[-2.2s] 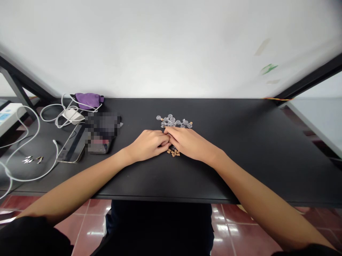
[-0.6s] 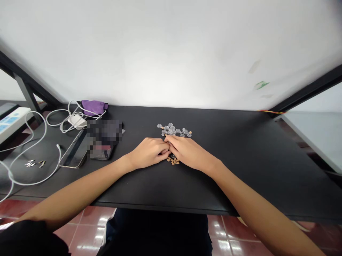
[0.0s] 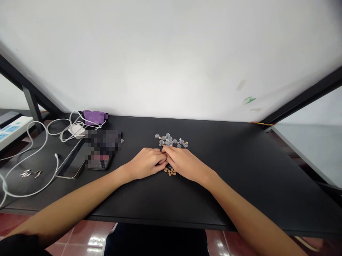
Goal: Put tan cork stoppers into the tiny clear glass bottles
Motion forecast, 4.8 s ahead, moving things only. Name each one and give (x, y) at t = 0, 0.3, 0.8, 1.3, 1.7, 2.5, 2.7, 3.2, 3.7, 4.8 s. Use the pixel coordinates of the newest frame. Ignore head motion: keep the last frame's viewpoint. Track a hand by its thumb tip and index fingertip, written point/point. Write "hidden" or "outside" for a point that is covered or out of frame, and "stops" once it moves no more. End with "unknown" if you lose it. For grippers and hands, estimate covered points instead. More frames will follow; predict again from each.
tiny clear glass bottle: hidden hidden hidden (179, 146) (179, 146) (179, 146) (179, 148) (163, 153) stops
left hand: (165, 161)/(160, 166) (165, 162)/(158, 166) (162, 150)/(155, 156) (156, 145)/(162, 143) (159, 150)/(166, 147) (165, 161)/(170, 160) (164, 165)/(161, 171) (164, 159)/(164, 151) (163, 158)/(164, 152) (162, 156)/(168, 151)
right hand: (167, 154)/(167, 160) (167, 154)/(168, 160) (173, 141)/(170, 143) (188, 130)/(182, 127) (185, 131)/(179, 130) (182, 145)/(181, 147) (181, 150)/(181, 149) (164, 156)/(164, 155) (173, 155)/(175, 156) (168, 153)/(169, 153)

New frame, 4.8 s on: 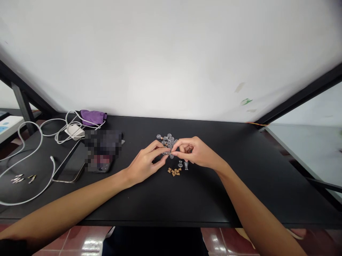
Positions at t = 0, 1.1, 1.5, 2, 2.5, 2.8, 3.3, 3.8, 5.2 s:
tiny clear glass bottle: (166, 153) (168, 154) (171, 154) (179, 147) hidden hidden hidden hidden hidden
tiny clear glass bottle: hidden hidden hidden hidden hidden hidden hidden (182, 144) (169, 151)
left hand: (166, 157)/(172, 152) (166, 157)/(172, 155) (166, 160)/(173, 155) (164, 156)/(167, 154) (162, 155)/(166, 153) (165, 156)/(168, 155) (165, 155)/(167, 155) (158, 146)/(150, 155) (169, 156)/(167, 151)
right hand: (173, 154)/(173, 154) (168, 156)/(171, 156) (169, 155)/(174, 155) (182, 149)/(183, 148) (184, 158)/(186, 157) (184, 148)/(187, 147) (182, 150)/(186, 152) (183, 149)/(185, 146) (171, 155)/(169, 152)

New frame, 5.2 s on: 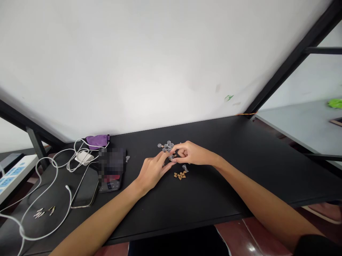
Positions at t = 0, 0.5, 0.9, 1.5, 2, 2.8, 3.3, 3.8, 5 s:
tiny clear glass bottle: (172, 157) (172, 158) (168, 158) (167, 156) (166, 156) (167, 159) (169, 159) (169, 161) (176, 148)
tan cork stopper: hidden hidden hidden (176, 175) (173, 166) (169, 160) (171, 161) (171, 162) (179, 148)
left hand: (172, 162)/(170, 158) (170, 161)/(171, 159) (168, 157)/(167, 158) (168, 156)/(166, 156) (168, 156)/(167, 156) (169, 160)/(170, 158) (169, 164)/(171, 163) (171, 167)/(172, 162) (167, 160)/(171, 156)
right hand: (173, 161)/(172, 158) (174, 162)/(175, 159) (176, 173)/(177, 172) (178, 176)/(178, 177) (175, 167)/(177, 168) (170, 159)/(173, 161) (170, 164)/(174, 164) (169, 164)/(174, 165) (178, 148)/(184, 152)

